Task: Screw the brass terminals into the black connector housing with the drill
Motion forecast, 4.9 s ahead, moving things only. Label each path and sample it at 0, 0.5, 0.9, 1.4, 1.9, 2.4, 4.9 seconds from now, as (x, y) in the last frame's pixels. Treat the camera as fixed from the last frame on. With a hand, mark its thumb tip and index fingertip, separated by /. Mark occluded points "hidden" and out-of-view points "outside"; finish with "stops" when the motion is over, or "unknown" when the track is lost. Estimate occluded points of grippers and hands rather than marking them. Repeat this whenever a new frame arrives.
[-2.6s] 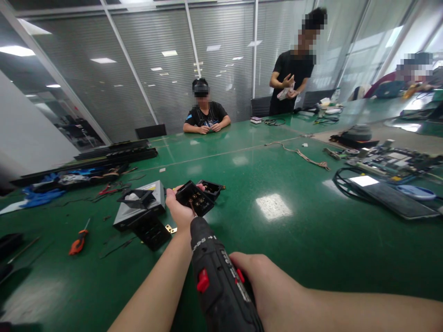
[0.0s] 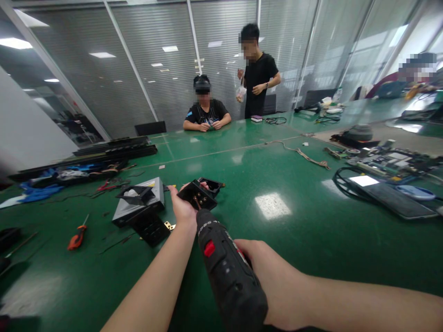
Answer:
black and red cordless drill: (228, 267) (226, 263) (227, 249) (224, 250) stops
left hand: (169, 184)/(192, 183) (180, 184)/(196, 185) (186, 185)/(199, 187) (193, 186)/(200, 187) stops
right hand: (225, 328)/(220, 280) (224, 328)/(221, 279) (233, 312)/(227, 272) (227, 310)/(227, 272) (228, 304)/(224, 271) (230, 306)/(229, 273) (233, 309)/(225, 274)

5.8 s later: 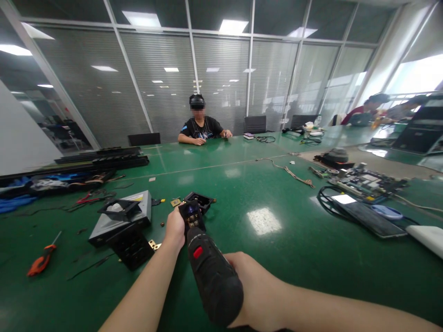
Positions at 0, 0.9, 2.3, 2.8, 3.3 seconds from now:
black and red cordless drill: (213, 274) (214, 274) (206, 299) (203, 301) (204, 306)
black connector housing with brass terminals: (191, 215) (192, 214) (183, 217) stops
left hand: (184, 204)/(190, 204) (183, 204)/(189, 203) (169, 201)/(184, 201) (168, 201)/(182, 201) (165, 199)/(178, 202)
right hand: outside/(213, 298) outside/(213, 299) outside/(202, 317) outside/(202, 318) outside/(201, 323)

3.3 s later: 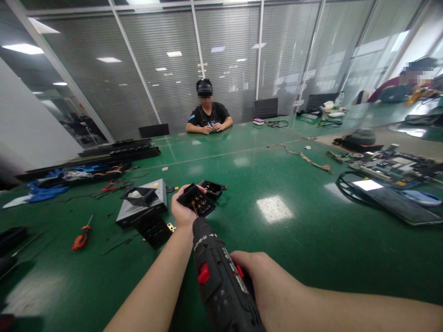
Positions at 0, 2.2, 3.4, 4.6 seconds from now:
right hand: outside/(220, 294) outside/(213, 288) outside/(210, 285) outside/(214, 290)

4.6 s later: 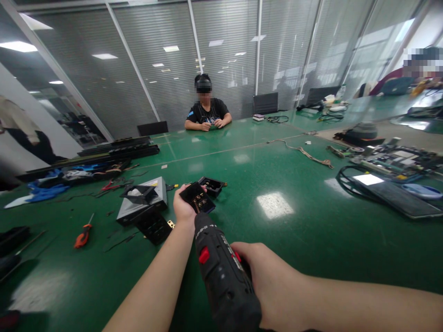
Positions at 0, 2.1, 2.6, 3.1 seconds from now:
black and red cordless drill: (223, 270) (223, 265) (224, 256) (224, 256)
right hand: outside/(214, 285) (229, 327)/(217, 282) (232, 319)/(226, 281) (233, 312)/(223, 277)

